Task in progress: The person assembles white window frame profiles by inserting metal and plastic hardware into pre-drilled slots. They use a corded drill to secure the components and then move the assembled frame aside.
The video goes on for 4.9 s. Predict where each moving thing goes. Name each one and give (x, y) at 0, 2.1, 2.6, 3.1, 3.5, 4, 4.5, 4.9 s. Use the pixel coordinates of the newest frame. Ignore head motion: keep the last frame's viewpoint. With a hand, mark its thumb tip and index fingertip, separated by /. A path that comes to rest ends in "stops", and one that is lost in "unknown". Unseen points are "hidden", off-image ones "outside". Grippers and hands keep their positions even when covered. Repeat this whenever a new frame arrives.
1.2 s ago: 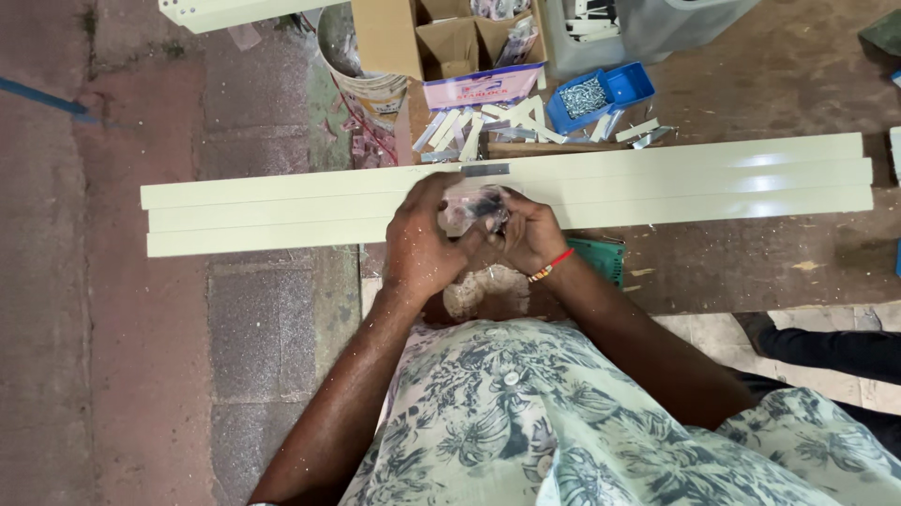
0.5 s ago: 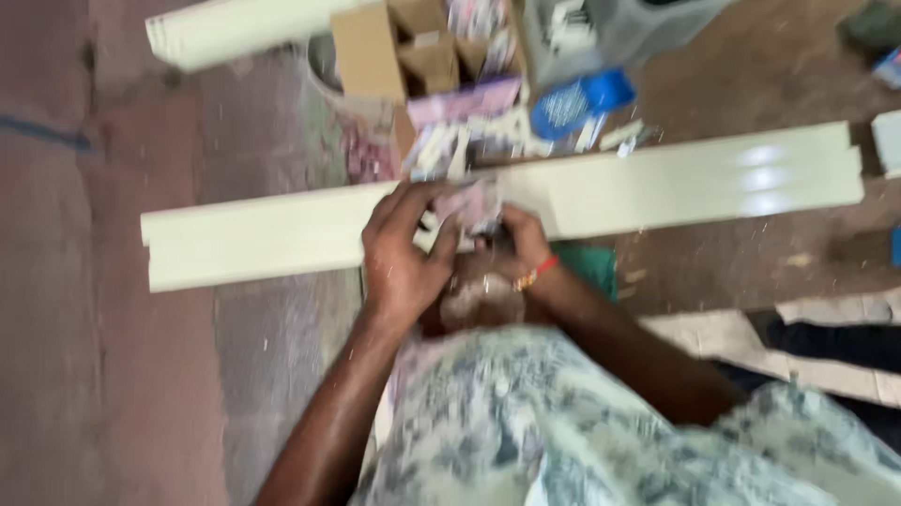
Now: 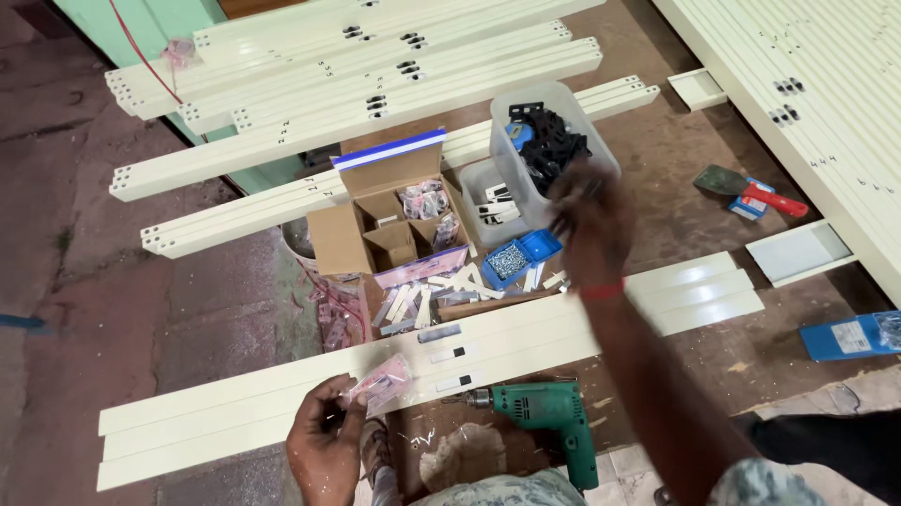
small pink-printed plastic packet: (377, 382) hidden hidden hidden (473, 410) (447, 416) (443, 417) (468, 426)
long black plastic latch keeper: hidden hidden hidden hidden hidden hidden (458, 395) (477, 419)
right hand: (571, 207)/(575, 187) (824, 21)/outside (846, 1)/outside (471, 367)/(466, 360) (504, 400)/(494, 390) (473, 402)/(467, 390) (480, 417)/(468, 401) (489, 416)/(490, 404)

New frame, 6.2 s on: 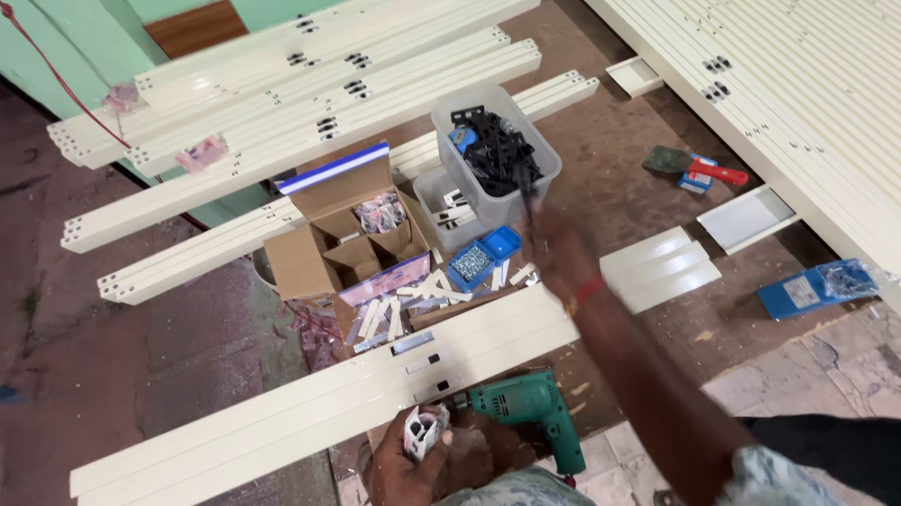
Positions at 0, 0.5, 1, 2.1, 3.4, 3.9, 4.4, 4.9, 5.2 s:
small pink-printed plastic packet: (424, 430) (430, 426) (435, 443) (401, 459) (408, 450) (402, 430) (410, 436) (404, 429) (414, 412)
white window latch: hidden (436, 420) (438, 442) (422, 336) (415, 340) stops
white plate with square hole: hidden hidden hidden (405, 465) (411, 453) (422, 397) (431, 303) hidden hidden
left hand: (449, 435)/(435, 409) (449, 435)/(432, 408) (452, 449)/(434, 412) (419, 472)/(406, 436) (425, 461)/(413, 428) (415, 440)/(399, 411) (425, 449)/(410, 417) (422, 447)/(382, 400) (414, 434)/(386, 386)
right hand: (533, 212)/(529, 213) (457, 399)/(449, 388) (461, 443)/(428, 423) (444, 324)/(440, 320) (430, 348)/(424, 347) (414, 417)/(396, 405) (467, 295)/(468, 292) (425, 353)/(405, 340) (426, 383)/(412, 378)

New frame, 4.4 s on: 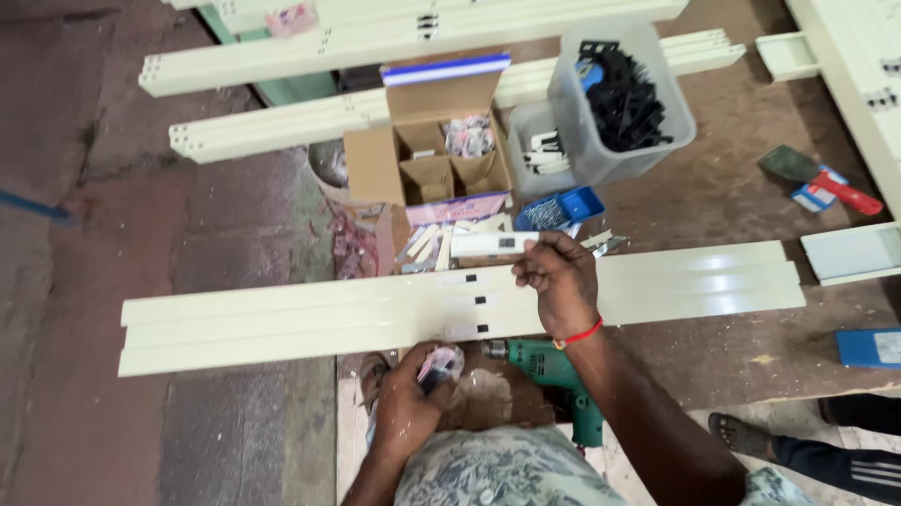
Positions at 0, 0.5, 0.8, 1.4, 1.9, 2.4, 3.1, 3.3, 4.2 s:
small pink-printed plastic packet: (439, 365) (435, 358) (451, 345) (409, 334) (396, 346) (391, 350) (354, 288) (343, 283) hidden
small black plastic latch piece: hidden hidden (456, 344) (497, 284) (676, 115) (647, 129) hidden hidden hidden
left hand: (451, 382)/(443, 348) (449, 379)/(420, 324) (448, 365)/(431, 312) (391, 362)/(382, 328) (383, 367)/(375, 339) (377, 380)/(371, 340) (341, 324)/(335, 299) (336, 318)/(325, 293) (418, 346)/(403, 306)
right hand: (532, 248)/(534, 245) (478, 293)/(458, 273) (467, 321)/(453, 312) (512, 285)/(503, 273) (686, 125)/(695, 106) (632, 143)/(670, 105) (621, 267)/(621, 259) (617, 260)/(616, 250) (570, 310)/(573, 302)

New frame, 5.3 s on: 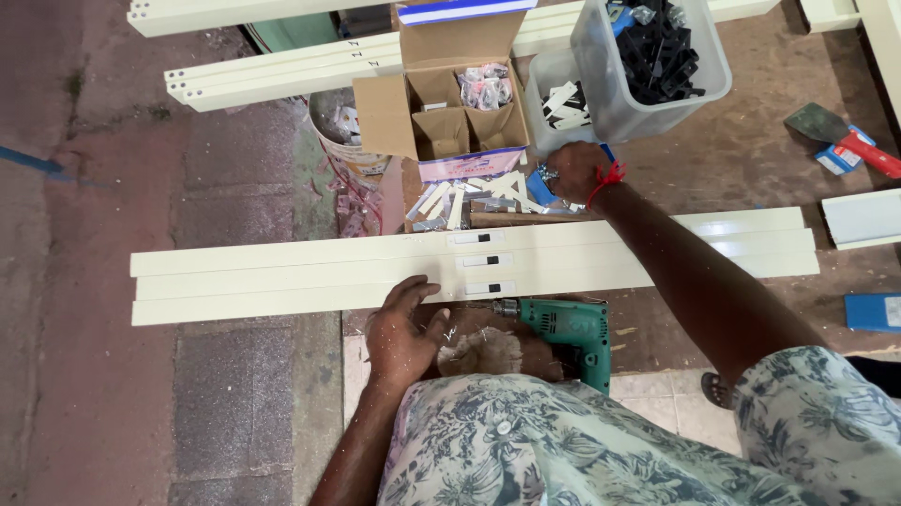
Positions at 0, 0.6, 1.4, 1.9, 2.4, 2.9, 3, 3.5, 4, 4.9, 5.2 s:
handful of small screws: hidden hidden (468, 264) (460, 266) (453, 274) (456, 275) (456, 276) (455, 278) (459, 275) (416, 314) hidden
left hand: (443, 315)/(434, 288) (434, 325)/(426, 301) (419, 230)/(479, 234) (408, 237)/(471, 235) (400, 245)/(462, 242) (407, 246)/(465, 244) (410, 245)/(465, 243) (411, 247)/(464, 247) (422, 245)/(469, 244) (410, 296)/(420, 288) (416, 295)/(432, 299)
right hand: (550, 184)/(550, 172) (560, 156)/(556, 157) (486, 246)/(471, 235) (537, 177)/(528, 173) (551, 178)/(547, 165) (566, 155)/(559, 159) (561, 156)/(560, 158) (578, 159)/(559, 147) (558, 172)/(537, 164) (596, 261)/(602, 251) (576, 381)/(609, 315)

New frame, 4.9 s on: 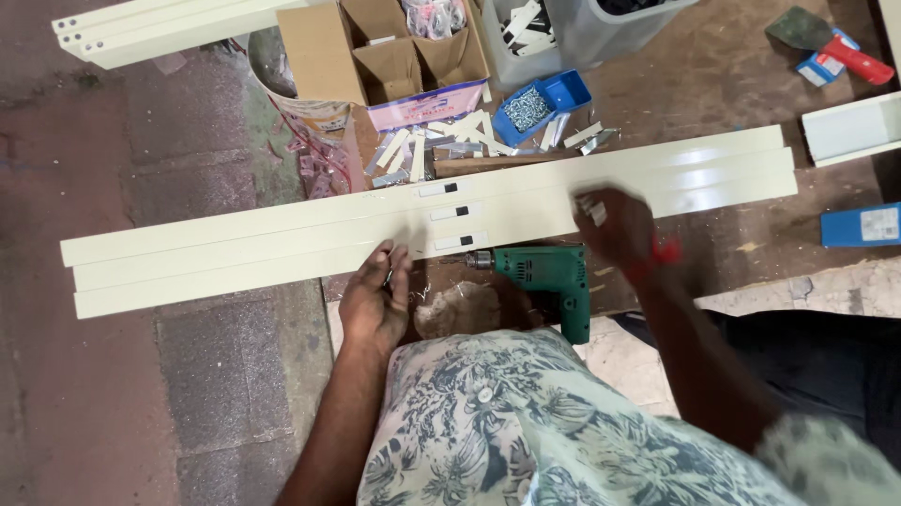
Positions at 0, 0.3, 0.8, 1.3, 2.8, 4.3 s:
green corded drill: (549, 271) (547, 272) (590, 268) (533, 288) (542, 265) (466, 212)
left hand: (380, 258)/(390, 248) (386, 256)/(403, 258) (390, 265)/(395, 251) (372, 247)/(384, 245) (429, 209)/(422, 187) (433, 213)/(426, 196)
right hand: (572, 202)/(577, 191) (558, 325)/(588, 256) (597, 321)/(602, 252) (558, 322)/(536, 246) (557, 302)/(574, 238) (499, 264)/(501, 204)

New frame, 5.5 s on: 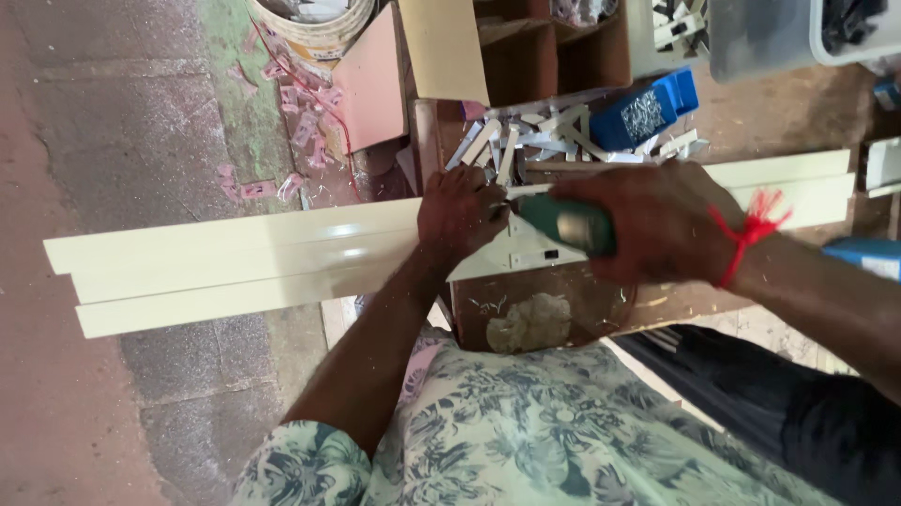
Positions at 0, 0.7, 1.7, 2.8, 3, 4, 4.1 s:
green corded drill: (566, 225) (696, 286) (655, 333) (665, 245) (658, 240) (626, 194) (618, 189)
left hand: (503, 212)/(497, 199) (439, 193)/(444, 181) (487, 237)/(494, 239) (541, 191)/(536, 173) (544, 193)/(545, 175) (542, 195)/(540, 185) (544, 196)/(543, 184)
right hand: (593, 255)/(557, 179) (694, 324)/(710, 260) (662, 380)/(671, 306) (659, 281)/(672, 218) (656, 275)/(667, 214) (649, 230)/(619, 168) (635, 225)/(615, 158)

